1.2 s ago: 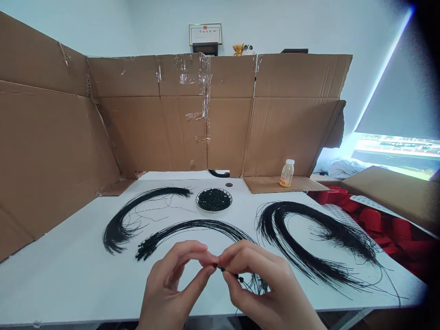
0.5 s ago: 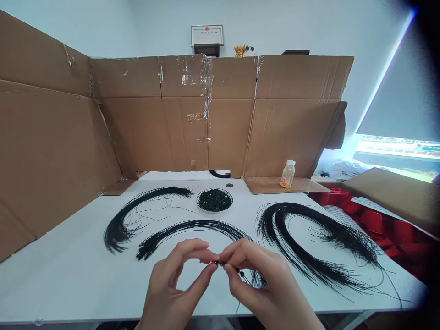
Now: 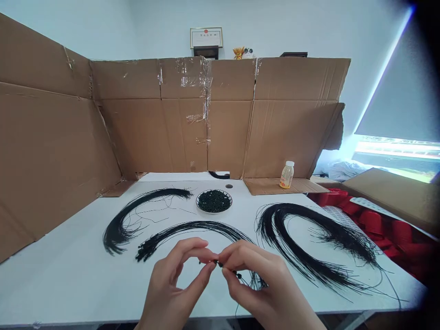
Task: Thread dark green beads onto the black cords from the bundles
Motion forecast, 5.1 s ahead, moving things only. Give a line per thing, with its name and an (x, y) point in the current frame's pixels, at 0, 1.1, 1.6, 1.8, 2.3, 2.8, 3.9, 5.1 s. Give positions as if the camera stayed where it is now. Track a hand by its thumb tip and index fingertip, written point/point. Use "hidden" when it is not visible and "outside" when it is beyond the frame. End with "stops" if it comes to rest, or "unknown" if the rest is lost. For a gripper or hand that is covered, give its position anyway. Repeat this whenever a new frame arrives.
black cord strung with beads: (228, 269) (224, 262) (222, 261) (222, 261) (248, 248) (245, 239) (227, 259) (227, 261)
left hand: (209, 258)/(206, 250) (213, 260)/(219, 267) unknown
right hand: (230, 273)/(233, 286) (223, 264)/(217, 264) (219, 275)/(224, 266) (222, 277)/(220, 261) (233, 245)/(238, 254) (230, 232)/(236, 242) (219, 254)/(222, 262) (220, 257)/(222, 265)

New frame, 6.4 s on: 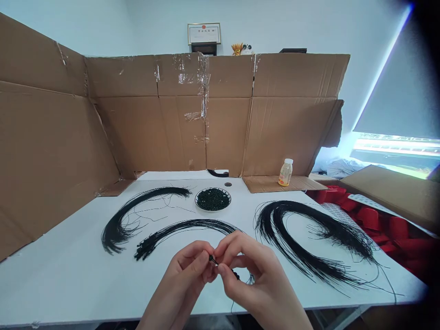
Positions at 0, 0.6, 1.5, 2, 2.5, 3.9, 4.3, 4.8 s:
black cord strung with beads: (228, 270) (230, 271) (223, 259) (216, 256) (212, 245) (217, 254) (214, 254) (212, 267)
dark green bead: (211, 258) (212, 260) (215, 254) (210, 249) (203, 244) (211, 260) hidden hidden
left hand: (210, 247)/(213, 258) (212, 249)/(214, 260) (214, 251)/(214, 258) (202, 240)/(202, 251) (193, 238)/(189, 253) (210, 265)/(215, 274) (214, 258)/(218, 259) (213, 275)/(215, 276)
right hand: (220, 271)/(225, 276) (221, 273)/(226, 276) (216, 255)/(217, 261) (217, 243)/(211, 251) (221, 239)/(227, 256) (221, 250)/(228, 259) (217, 255)/(221, 263) (214, 268)/(216, 275)

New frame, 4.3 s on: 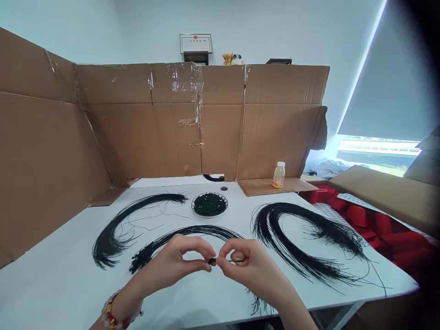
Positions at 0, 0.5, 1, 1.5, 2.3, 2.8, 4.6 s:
black cord strung with beads: (214, 261) (211, 276) (188, 234) (199, 229) hidden hidden hidden
left hand: (214, 265)/(217, 266) (213, 283)/(215, 285) (135, 228)/(138, 231) (157, 235)/(153, 238) (128, 239)/(129, 238) (131, 241)/(130, 239) unknown
right hand: (216, 263)/(221, 270) (214, 276)/(216, 283) (280, 242)/(281, 250) (243, 247)/(246, 248) (237, 262)/(239, 269) (199, 282)/(199, 296) unknown

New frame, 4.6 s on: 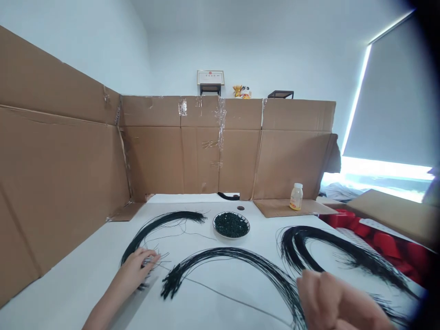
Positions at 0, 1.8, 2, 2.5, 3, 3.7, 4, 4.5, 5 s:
long black cord: hidden hidden (208, 279) (220, 261) (240, 262) (241, 296) (243, 301) (237, 281) (195, 265)
thin black cord: hidden (279, 249) (279, 238) (340, 182) (248, 261) (240, 262) (239, 265) (226, 273) (195, 264)

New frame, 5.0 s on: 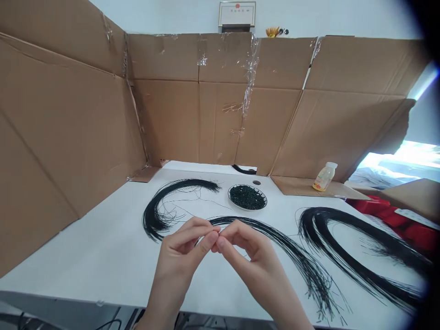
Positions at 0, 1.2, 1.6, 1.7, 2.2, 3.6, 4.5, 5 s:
long black cord: (219, 235) (221, 232) (248, 219) (242, 233) (267, 239) outside (437, 280) (385, 262)
thin black cord: (219, 234) (145, 217) (198, 215) (217, 219) (267, 239) outside outside (377, 242)
handful of dark green beads: hidden hidden hidden hidden hidden (249, 192) (291, 262) (287, 264)
left hand: (218, 230)/(220, 233) (143, 210)/(143, 220) (197, 215)/(197, 220) (217, 218)/(217, 222) (263, 238)/(273, 238) (243, 196)/(241, 192) (255, 260)/(263, 267) (251, 258)/(259, 264)

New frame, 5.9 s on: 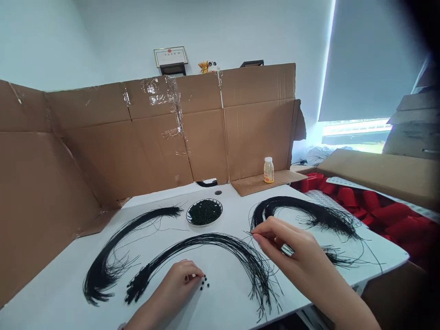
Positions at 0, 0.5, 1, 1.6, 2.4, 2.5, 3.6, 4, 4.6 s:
long black cord: (254, 244) (251, 241) (258, 243) (243, 247) (226, 249) (224, 249) (224, 256) (227, 263) (228, 264)
thin black cord: (251, 233) (247, 232) (253, 231) (237, 242) (223, 243) (221, 245) (220, 253) (223, 259) (224, 261)
dark green bead: hidden hidden hidden (205, 275) (220, 241) (218, 241) (216, 250) (217, 254) (218, 256)
left hand: (199, 275)/(206, 280) (199, 227)/(201, 228) (203, 245)/(206, 242) (201, 273)/(208, 281) (218, 245)/(217, 245) (219, 245)/(218, 244) (216, 250)/(215, 251) (222, 255)/(217, 254) (223, 255)/(217, 256)
right hand: (257, 234)/(256, 245) (255, 235)/(253, 245) (260, 234)/(259, 245) (243, 242)/(237, 250) (222, 245)/(221, 248) (221, 248)/(218, 251) (226, 260)/(230, 272) (229, 271)/(240, 276) (229, 272)/(242, 276)

